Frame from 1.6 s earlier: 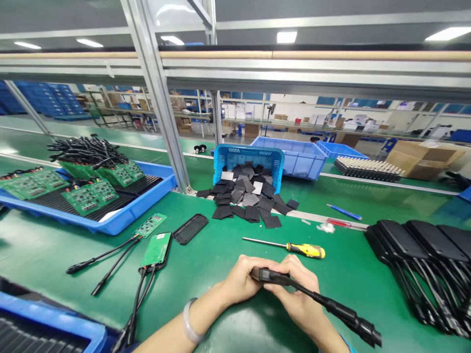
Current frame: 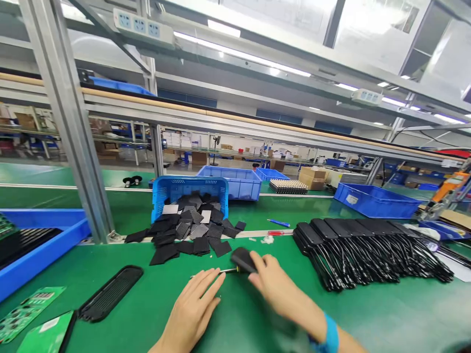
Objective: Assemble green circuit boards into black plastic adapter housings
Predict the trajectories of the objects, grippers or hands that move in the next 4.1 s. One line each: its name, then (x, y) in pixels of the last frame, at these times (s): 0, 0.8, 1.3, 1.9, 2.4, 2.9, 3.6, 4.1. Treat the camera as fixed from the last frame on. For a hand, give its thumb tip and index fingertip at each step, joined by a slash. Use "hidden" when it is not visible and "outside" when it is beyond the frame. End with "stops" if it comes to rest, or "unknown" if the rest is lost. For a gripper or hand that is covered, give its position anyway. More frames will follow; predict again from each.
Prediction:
green circuit board in black housing with cables: (46, 335) (46, 335) outside hidden outside outside outside outside
yellow and black screwdriver: (231, 270) (231, 270) (231, 270) (231, 270) (231, 270) (245, 276) (196, 318) (195, 334)
left hand: (211, 295)/(224, 277) (212, 293)/(223, 289) (96, 342)/(84, 307) outside/(179, 351) outside outside outside outside

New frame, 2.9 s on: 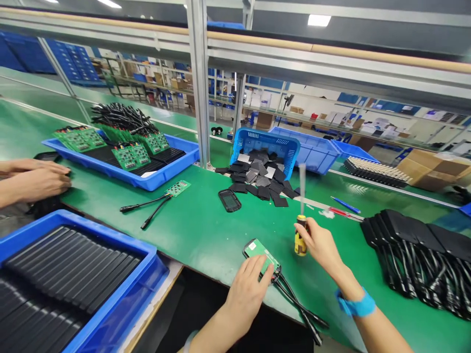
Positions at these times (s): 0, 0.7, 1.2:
green circuit board in black housing with cables: (261, 257) (248, 249) (252, 255)
yellow and black screwdriver: (301, 226) (264, 228) (266, 234)
left hand: (260, 277)/(273, 266) (267, 279)/(272, 268) (275, 290)/(274, 263)
right hand: (296, 228)/(301, 232) (263, 223)/(265, 228) (260, 232)/(262, 239)

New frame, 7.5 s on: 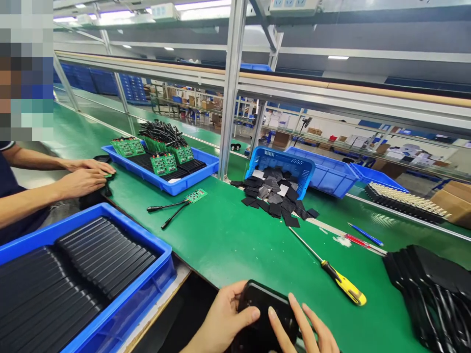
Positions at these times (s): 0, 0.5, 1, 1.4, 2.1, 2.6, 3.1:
green circuit board in black housing with cables: (265, 316) (270, 330) (274, 351) (272, 350) (266, 350) stops
left hand: (264, 316)/(266, 301) outside/(267, 324) (274, 349)/(292, 338) (260, 350)/(280, 328) (257, 349)/(279, 340) (252, 343)/(264, 325) outside/(263, 329)

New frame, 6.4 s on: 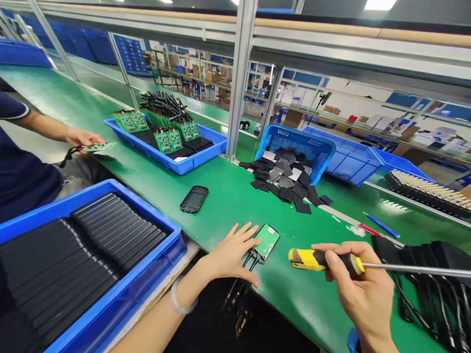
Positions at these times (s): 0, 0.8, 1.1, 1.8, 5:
green circuit board in black housing with cables: (266, 241) (261, 242) (261, 242) (261, 242) (273, 290)
black plastic housing cover: (194, 199) (194, 199) (194, 199) (194, 199) (278, 290)
yellow and black screwdriver: (344, 263) (265, 225) (299, 213) (295, 219) (345, 254)
left hand: (259, 289)/(262, 242) (256, 281)/(247, 218) (257, 279)/(249, 219) (257, 278)/(249, 219) (281, 316)/(277, 257)
right hand: (329, 252)/(338, 253) (257, 219)/(260, 226) (286, 206)/(288, 209) (286, 216)/(289, 218) unknown

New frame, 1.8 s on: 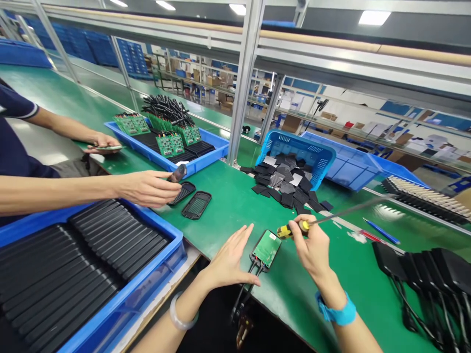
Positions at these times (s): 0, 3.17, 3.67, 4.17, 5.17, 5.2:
green circuit board in black housing with cables: (266, 248) (280, 300) (285, 309) (288, 298) (291, 342) (290, 343)
black plastic housing cover: (197, 205) (286, 301) hidden hidden hidden hidden
yellow and black screwdriver: (300, 227) (348, 261) stops
left hand: (261, 287)/(252, 225) (290, 329)/(283, 265) (288, 349)/(284, 267) (284, 305)/(276, 287) (291, 339)/(308, 333) (289, 338)/(309, 335)

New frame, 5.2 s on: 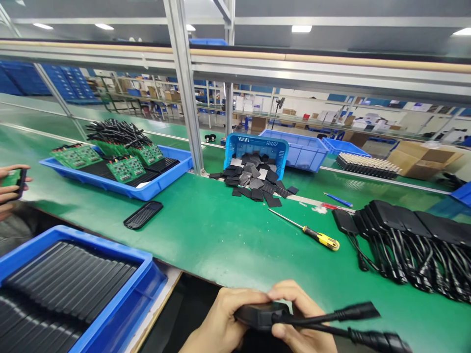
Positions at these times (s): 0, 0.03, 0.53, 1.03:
left hand: (261, 314)/(275, 303) (260, 314)/(275, 304) (268, 318)/(273, 317) (259, 307)/(270, 300)
right hand: (276, 328)/(271, 310) (275, 333)/(268, 310) (280, 318)/(267, 303) (265, 331)/(266, 308)

